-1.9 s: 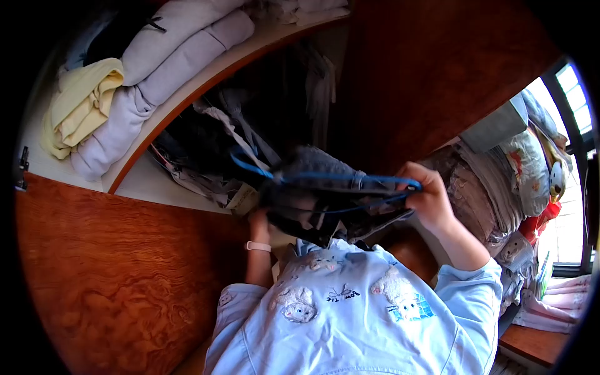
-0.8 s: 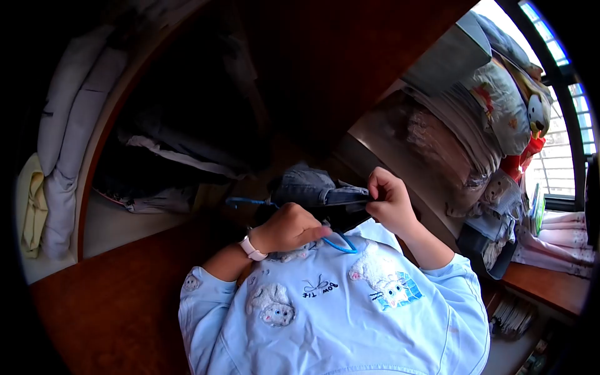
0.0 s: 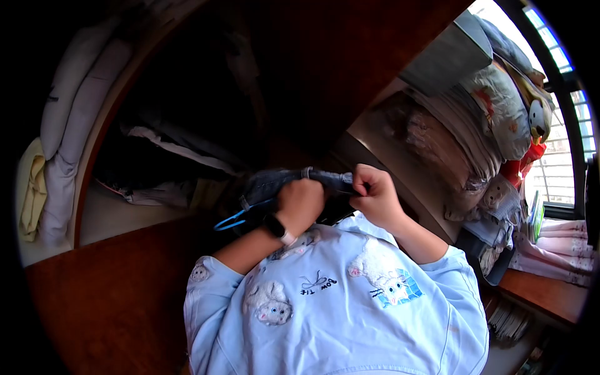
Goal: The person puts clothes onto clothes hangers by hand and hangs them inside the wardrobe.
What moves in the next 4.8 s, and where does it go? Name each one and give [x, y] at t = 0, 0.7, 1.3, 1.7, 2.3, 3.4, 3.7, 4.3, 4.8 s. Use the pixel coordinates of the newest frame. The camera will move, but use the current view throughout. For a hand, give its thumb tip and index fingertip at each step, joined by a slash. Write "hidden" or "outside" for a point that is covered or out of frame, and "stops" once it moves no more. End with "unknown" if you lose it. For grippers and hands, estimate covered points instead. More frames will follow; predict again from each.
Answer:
dark gray jeans: [281, 187] [276, 202] [261, 203] [292, 177] [269, 189] [249, 168] [277, 161] [308, 177] [281, 179]
blue hanger: [248, 214] [241, 214] [233, 214] [271, 169] [259, 179] [190, 230] hidden hidden hidden
left hand: [329, 192]/[318, 195] [279, 241]/[280, 234] [341, 225]/[337, 223] [238, 186]/[225, 181] [200, 167]/[201, 185] [206, 217]/[198, 207] [257, 208]/[249, 201] [265, 193]/[263, 187] [260, 189]/[259, 185]
right hand: [353, 201]/[365, 194] [320, 190]/[336, 180] [292, 181]/[308, 171] [333, 161]/[352, 150] [298, 120]/[306, 107] [235, 190]/[247, 190] [254, 222]/[267, 214] [265, 208]/[274, 207] [261, 226]/[263, 223]

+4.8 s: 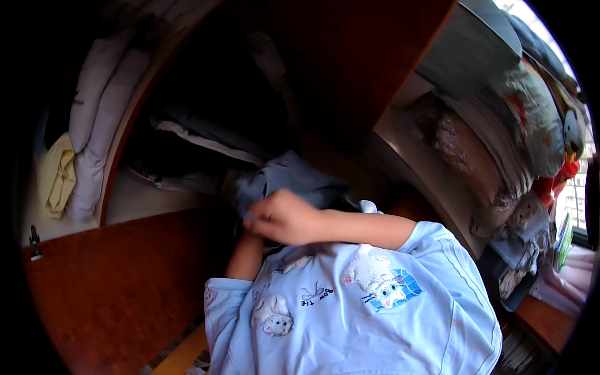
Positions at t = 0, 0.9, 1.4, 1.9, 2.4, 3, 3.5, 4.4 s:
dark gray jeans: [286, 181] [247, 182] [206, 228] [201, 204] [148, 180] [163, 121] [204, 107] [195, 113]
blue hanger: hidden [221, 180] [184, 223] [173, 208] [146, 183] [152, 123] [173, 98] hidden
light blue jeans: hidden hidden hidden [183, 121] [187, 135] [204, 106] [232, 78] [233, 67]
left hand: [271, 188]/[271, 184] [210, 167]/[203, 195] [175, 211]/[180, 245] [141, 205]/[147, 217] [140, 193]/[143, 201] [151, 140]/[159, 146] [166, 112]/[165, 111] [149, 86]/[144, 77]
right hand: [251, 227]/[255, 224] [334, 198]/[331, 194] [259, 163]/[275, 168] [217, 134]/[223, 121] [174, 125]/[174, 97] [196, 96]/[201, 84] [240, 46]/[243, 46] [245, 44]/[247, 44]

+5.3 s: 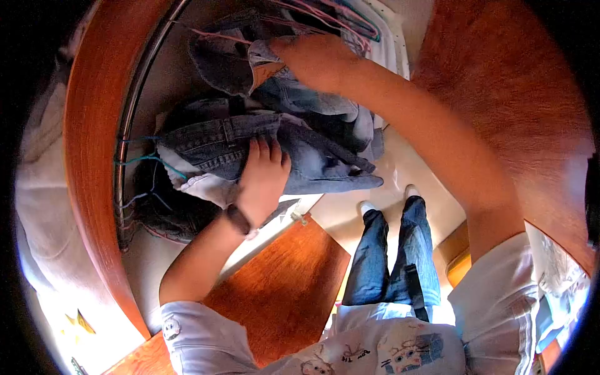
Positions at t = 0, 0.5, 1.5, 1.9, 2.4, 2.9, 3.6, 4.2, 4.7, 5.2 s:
dark gray jeans: [239, 145] [227, 141] [231, 149] [233, 171] [258, 196] stops
light blue jeans: [286, 84] [319, 40] [316, 15] [333, 42] [264, 152] [291, 146] [269, 137] [254, 132] [230, 138] [245, 141]
pink hanger: [220, 37] outside outside [263, 18] [150, 189] [167, 157] [167, 157] [169, 130] [151, 167] [153, 160]
left hand: [282, 189]/[288, 158] [265, 148]/[256, 139] [202, 103]/[195, 103] [241, 141]/[229, 128] [287, 288]/[287, 273] [270, 204]/[267, 171] [226, 149]/[223, 150] [195, 143]/[188, 143] [175, 186]/[174, 186] [177, 177]/[175, 174]
right hand: [298, 62]/[275, 45] [327, 30]/[317, 18] [329, 24]/[315, 13] [288, 67]/[277, 53] [195, 227]/[191, 222] [327, 232]/[312, 214] outside [317, 132]/[322, 129] [234, 134]/[236, 123] [312, 151]/[330, 148]

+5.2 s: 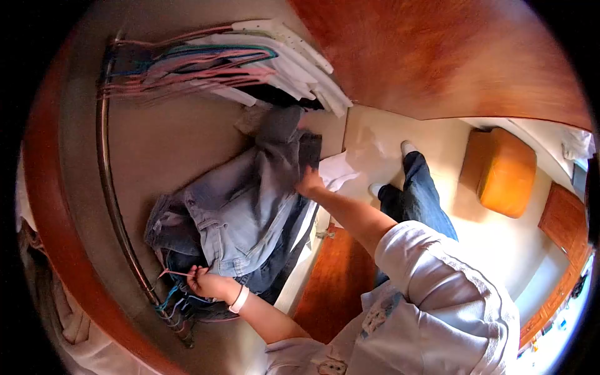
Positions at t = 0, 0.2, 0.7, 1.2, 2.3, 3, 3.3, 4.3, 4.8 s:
pink hanger: [173, 272] [178, 277] hidden hidden [179, 258] hidden hidden hidden hidden
pale pink hanger: hidden hidden hidden hidden hidden hidden hidden [554, 298] [555, 315]
pale pink trousers: [330, 175] [333, 175] [338, 157] [319, 168] [329, 200] [329, 200] [329, 200] hidden hidden
left hand: [199, 269]/[196, 267] [198, 276]/[197, 272] [347, 172]/[332, 156] [298, 172]/[296, 171] [301, 131]/[296, 130] [184, 94]/[188, 89] [169, 138]/[174, 114] [550, 300]/[549, 299] unknown
right hand: [296, 181]/[310, 168] [317, 197]/[332, 184] [354, 222]/[361, 216] [377, 219]/[380, 214] [425, 239]/[425, 228] [453, 247]/[453, 246] [454, 256]/[458, 249] [531, 319]/[532, 313] [541, 321]/[541, 319]

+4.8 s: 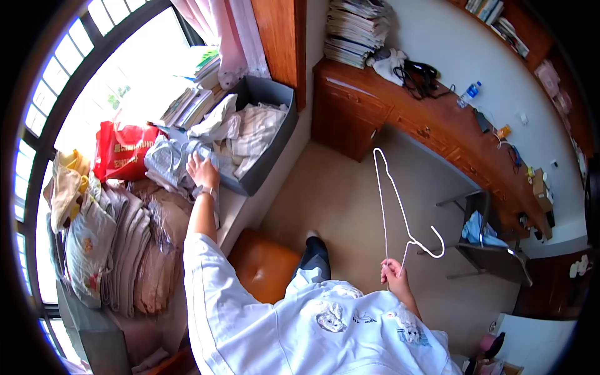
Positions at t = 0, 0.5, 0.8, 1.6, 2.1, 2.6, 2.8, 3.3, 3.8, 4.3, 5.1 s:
pale pink hanger: [398, 206] [369, 123] [321, 28] [180, 268] [197, 352] outside outside outside [373, 371] [355, 356] outside
small white printed shirt: [217, 120] [219, 95] [232, 78] [300, 263] [325, 345] [312, 373] outside outside [328, 338] outside outside
left hand: [213, 166]/[208, 163] [205, 91]/[207, 90] [184, 77]/[174, 60] [267, 323]/[265, 304] [351, 336]/[323, 361] outside outside outside outside outside outside
right hand: [384, 267]/[382, 265] [366, 176]/[366, 172] [295, 83]/[296, 69] [257, 213]/[240, 206] [254, 365]/[247, 364] outside outside [299, 361]/[275, 360] [372, 313]/[362, 319] [379, 305]/[371, 306] [369, 348]/[361, 349]

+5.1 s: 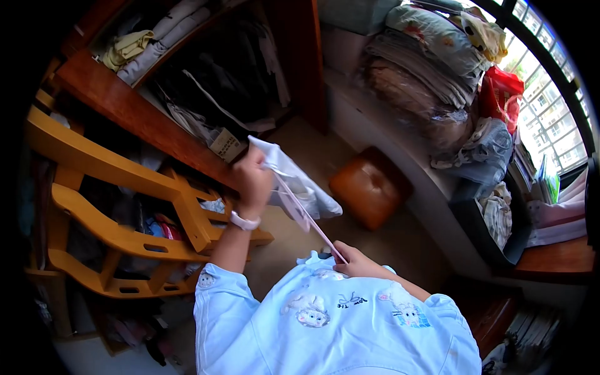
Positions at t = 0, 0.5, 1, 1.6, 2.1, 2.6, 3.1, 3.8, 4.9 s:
pale pink hanger: [300, 211] [254, 130] [237, 50] [204, 39] [213, 35] [244, 35] [250, 29] hidden hidden
small white printed shirt: [295, 187] [270, 144] [245, 66] [218, 42] [216, 36] [236, 42] [255, 44] [241, 50] [254, 69]
bunch of pink and blue hangers: hidden hidden hidden hidden hidden hidden hidden [253, 25] [288, 99]
left hand: [265, 158]/[265, 164] [266, 140]/[245, 128] [230, 22]/[221, 33] [200, 39]/[197, 48] [209, 31]/[206, 35] [214, 38]/[213, 46] [241, 24]/[243, 29] [227, 44]/[227, 42] [239, 37]/[239, 36]
right hand: [333, 268]/[335, 260] [295, 191]/[299, 180] [287, 86]/[282, 81] [229, 34]/[227, 31] [231, 34]/[237, 35] [261, 32]/[266, 36] [265, 42]/[269, 46] [252, 34]/[257, 30] [286, 111]/[290, 112]

